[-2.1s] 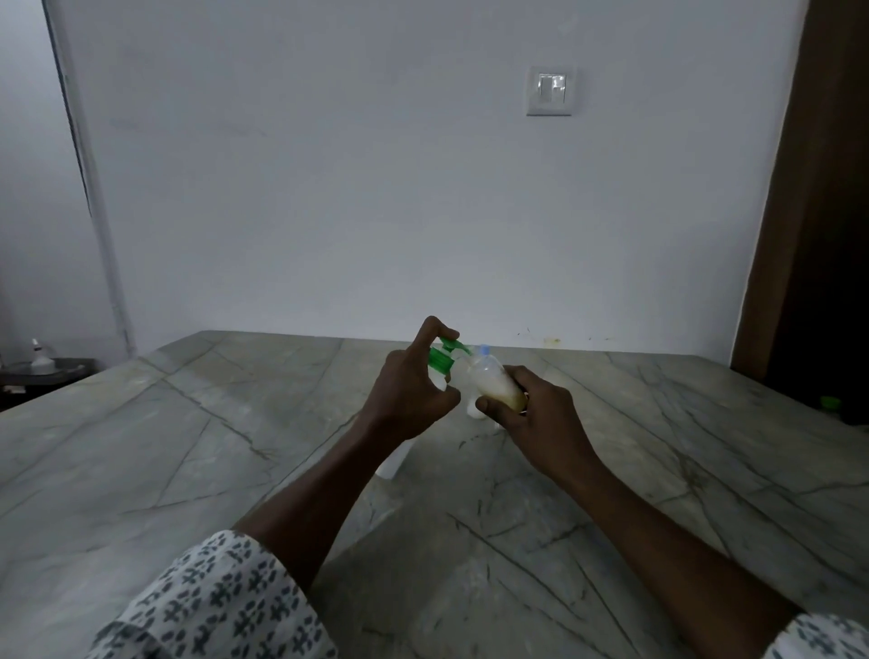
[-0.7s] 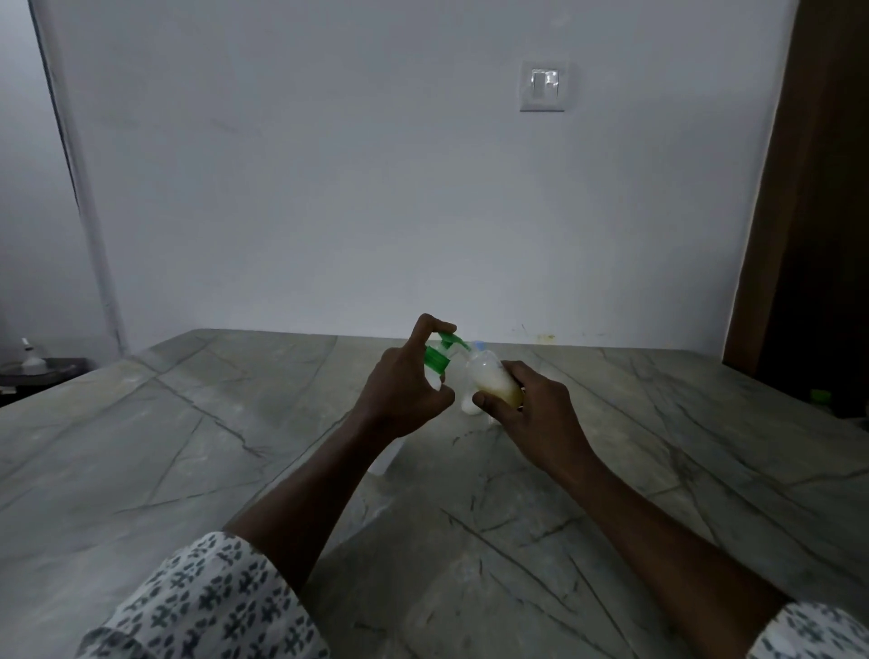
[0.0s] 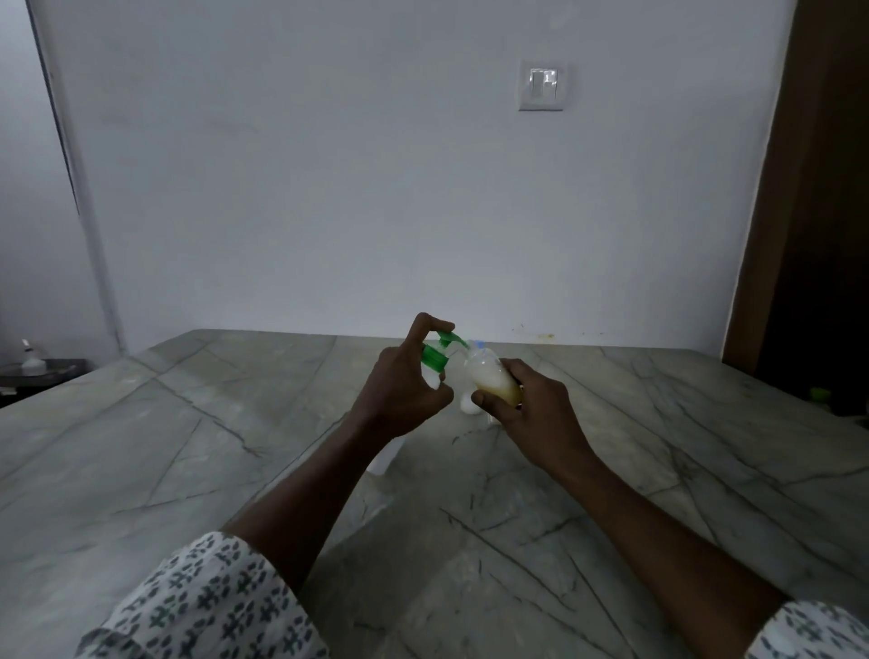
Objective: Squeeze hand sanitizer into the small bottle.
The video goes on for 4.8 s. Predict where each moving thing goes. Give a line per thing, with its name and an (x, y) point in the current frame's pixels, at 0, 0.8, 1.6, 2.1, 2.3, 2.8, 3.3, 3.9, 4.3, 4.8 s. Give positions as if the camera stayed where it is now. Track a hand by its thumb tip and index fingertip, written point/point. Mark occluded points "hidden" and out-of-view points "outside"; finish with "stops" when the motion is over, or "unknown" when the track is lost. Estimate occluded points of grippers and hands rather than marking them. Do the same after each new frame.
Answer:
right hand: (473, 390)/(491, 360) (471, 390)/(492, 368) (471, 393)/(493, 367) (473, 394)/(494, 363) (472, 394)/(495, 363) (473, 393)/(494, 366) (469, 395)/(490, 368) (469, 396)/(490, 367) (472, 393)/(493, 365) (463, 400)/(478, 387)

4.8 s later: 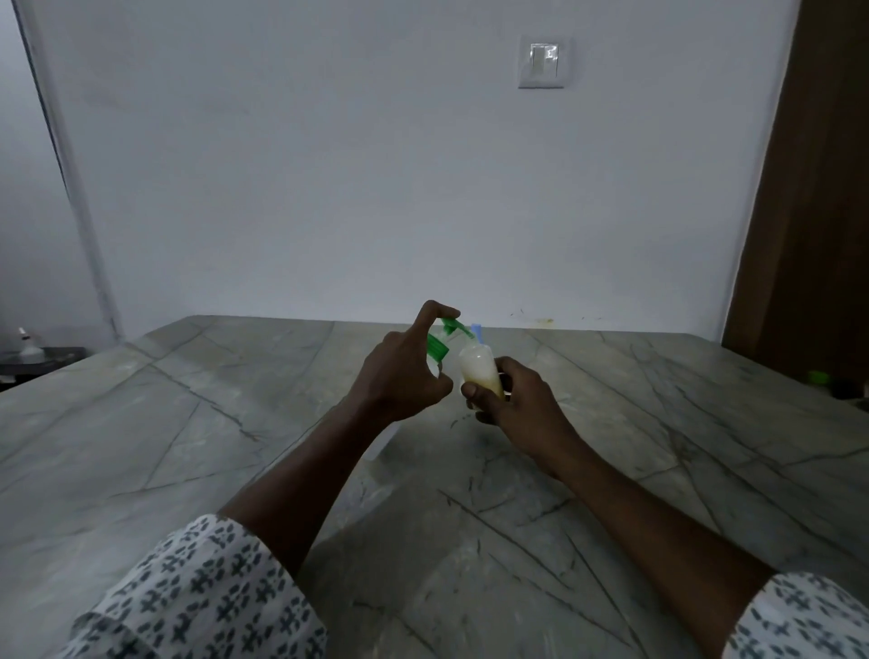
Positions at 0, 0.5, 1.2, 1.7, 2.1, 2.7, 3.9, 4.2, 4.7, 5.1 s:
small bottle of yellow liquid: (482, 375) (483, 374) (482, 373) (484, 372) (486, 372) (486, 371) (488, 367) (484, 368) (479, 361) (495, 363)
right hand: (462, 383)/(477, 371) (465, 386)/(482, 359) (463, 384)/(483, 360) (465, 383)/(486, 355) (466, 382)/(487, 357) (466, 382)/(487, 358) (469, 379)/(489, 358) (465, 381)/(486, 355) (464, 371)/(474, 360) (477, 378)/(492, 351)

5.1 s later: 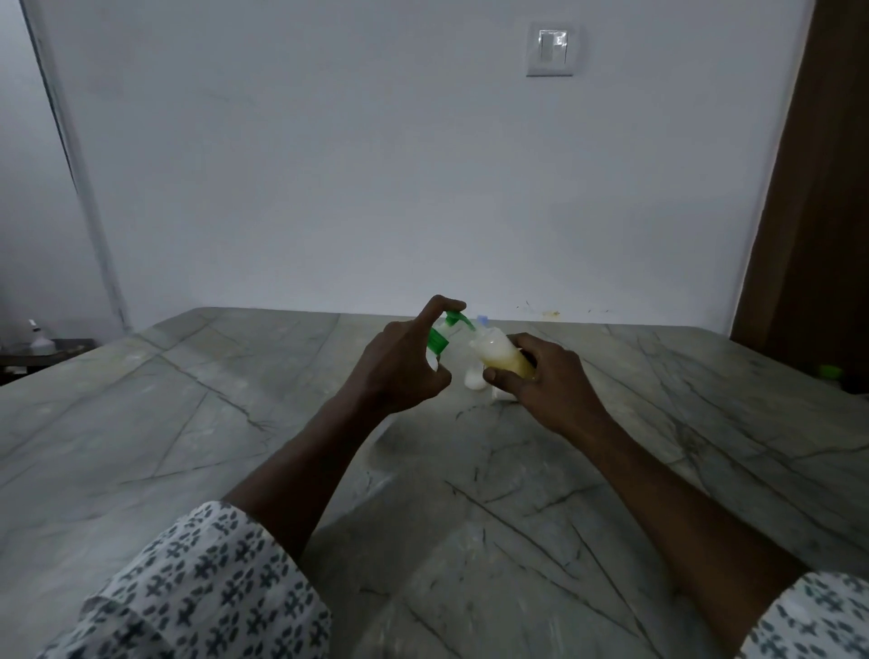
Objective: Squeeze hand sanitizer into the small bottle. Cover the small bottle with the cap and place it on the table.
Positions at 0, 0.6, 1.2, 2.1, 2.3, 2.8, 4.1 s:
white pump bottle with green top: (406, 382) (406, 382) (407, 382) (404, 367) (403, 367) (399, 364) (397, 363)
small bottle of yellow liquid: (501, 355) (495, 359) (493, 362) (496, 350) (497, 366) (490, 394) (487, 391)
left hand: (446, 368)/(457, 303) (447, 364)/(451, 307) (451, 361)/(450, 312) (438, 341)/(393, 265) (445, 350)/(390, 269) (429, 366)/(402, 303) (512, 411)/(466, 356)
right hand: (483, 369)/(498, 342) (476, 372)/(492, 349) (470, 375)/(489, 349) (485, 356)/(489, 342) (482, 379)/(492, 358) (474, 413)/(485, 383) (523, 392)/(518, 371)

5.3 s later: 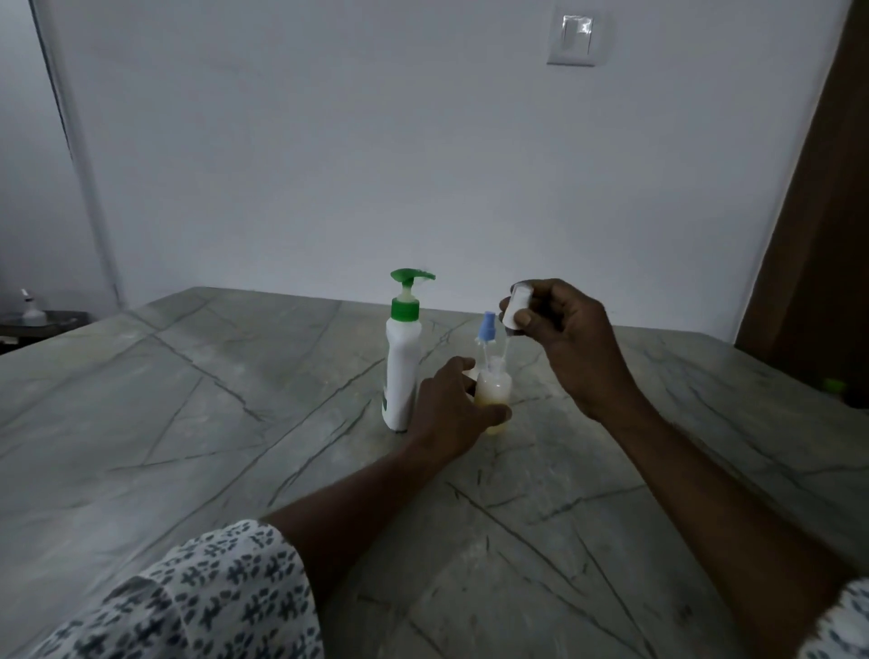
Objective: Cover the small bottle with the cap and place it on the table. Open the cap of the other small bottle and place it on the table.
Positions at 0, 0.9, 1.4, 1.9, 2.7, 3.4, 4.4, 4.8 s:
small bottle of yellow liquid: (493, 395) (493, 399) (493, 398) (492, 398) (493, 399) (494, 398) (547, 362) (551, 365)
white spray cap: (517, 307) (501, 348) (501, 351) (500, 350) (500, 351) (500, 351) (557, 323) (560, 324)
left hand: (511, 408)/(471, 356) (509, 408)/(488, 381) (509, 408)/(486, 382) (509, 409)/(486, 382) (510, 410)/(484, 383) (511, 411)/(485, 385) (470, 413)/(468, 381) (470, 413)/(468, 383)
right hand: (518, 317)/(513, 293) (500, 365)/(497, 356) (499, 370)/(496, 350) (493, 364)/(497, 362) (494, 370)/(493, 351) (488, 363)/(502, 355) (543, 332)/(553, 331) (546, 334)/(562, 337)

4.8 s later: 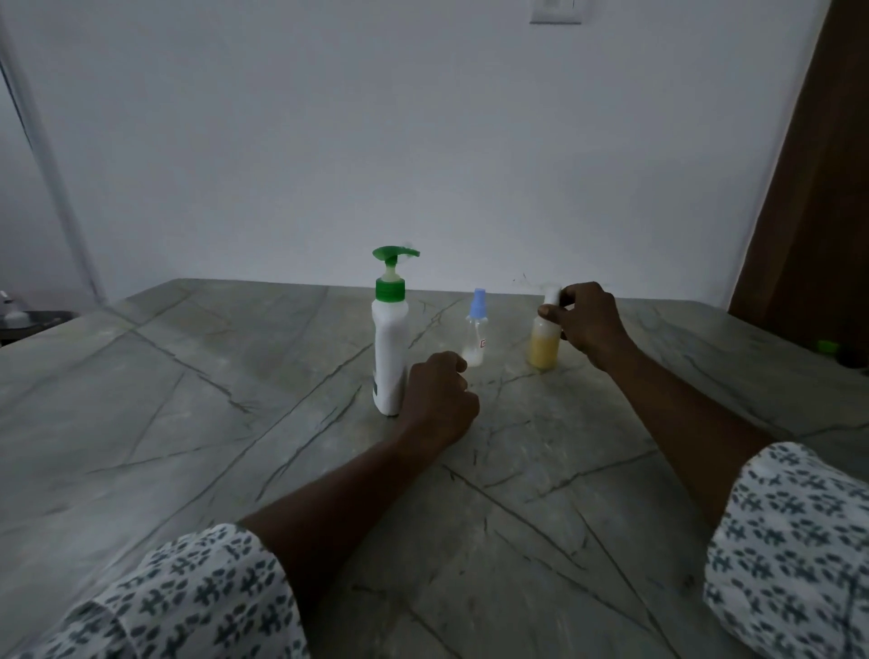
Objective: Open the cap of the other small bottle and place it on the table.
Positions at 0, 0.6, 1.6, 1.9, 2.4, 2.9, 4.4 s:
small clear bottle: (474, 342) (474, 342) (488, 371) (487, 375) (485, 376) (483, 376) (488, 371)
blue spray cap: (478, 304) (478, 304) (499, 326) (499, 331) (491, 333) (492, 328) (513, 377)
left hand: (463, 393)/(460, 363) (476, 383)/(468, 358) (502, 387)/(480, 366) (499, 392)/(483, 378) (500, 389)/(480, 373) (501, 388)/(481, 370) (499, 394)/(478, 365)
right hand: (538, 309)/(555, 312) (479, 315)/(498, 303) (475, 333)/(517, 349) (485, 342)/(490, 351) (498, 339)/(518, 291) (480, 331)/(521, 287) (523, 382)/(515, 346)

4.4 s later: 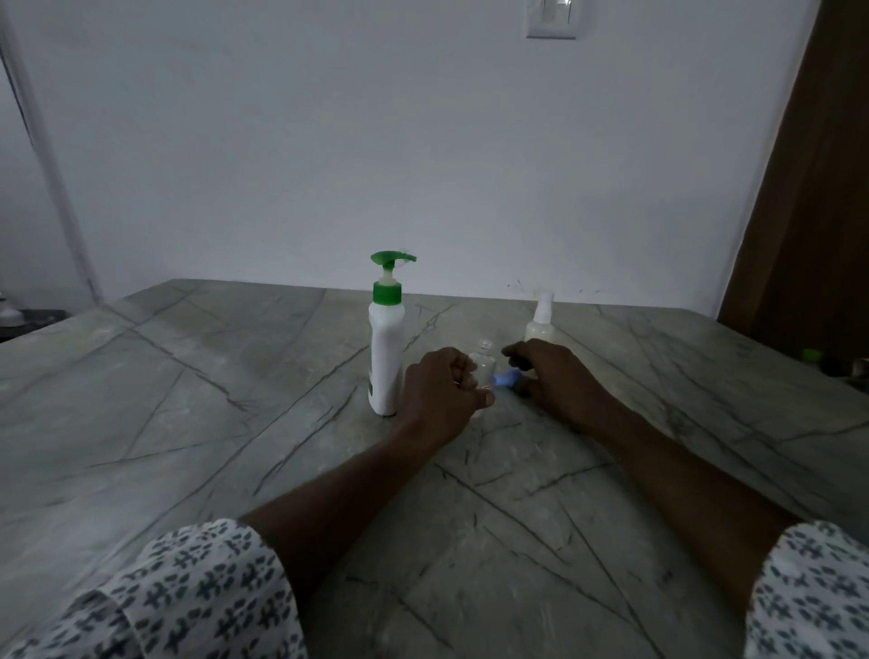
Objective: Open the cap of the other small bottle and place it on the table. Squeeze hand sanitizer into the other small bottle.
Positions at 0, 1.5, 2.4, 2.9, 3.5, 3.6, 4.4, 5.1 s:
small clear bottle: (481, 372) (525, 336) (555, 376) (515, 361) (554, 326) (534, 333) (460, 299) (478, 319)
blue spray cap: (505, 379) (522, 389) (529, 417) (508, 372) (509, 363) (509, 363) hidden hidden
left hand: (491, 395)/(471, 367) (427, 301)/(338, 248) (448, 328)/(360, 258) (446, 324)/(361, 258) (433, 314)/(359, 247) (436, 317)/(364, 243) (421, 345)/(403, 238) (418, 351)/(424, 258)
right hand: (515, 384)/(507, 349) (517, 331)/(520, 325) (537, 412)/(542, 395) (505, 372)/(514, 355) (535, 325)/(532, 303) (512, 347)/(510, 312) (437, 306)/(452, 280) (457, 324)/(464, 293)

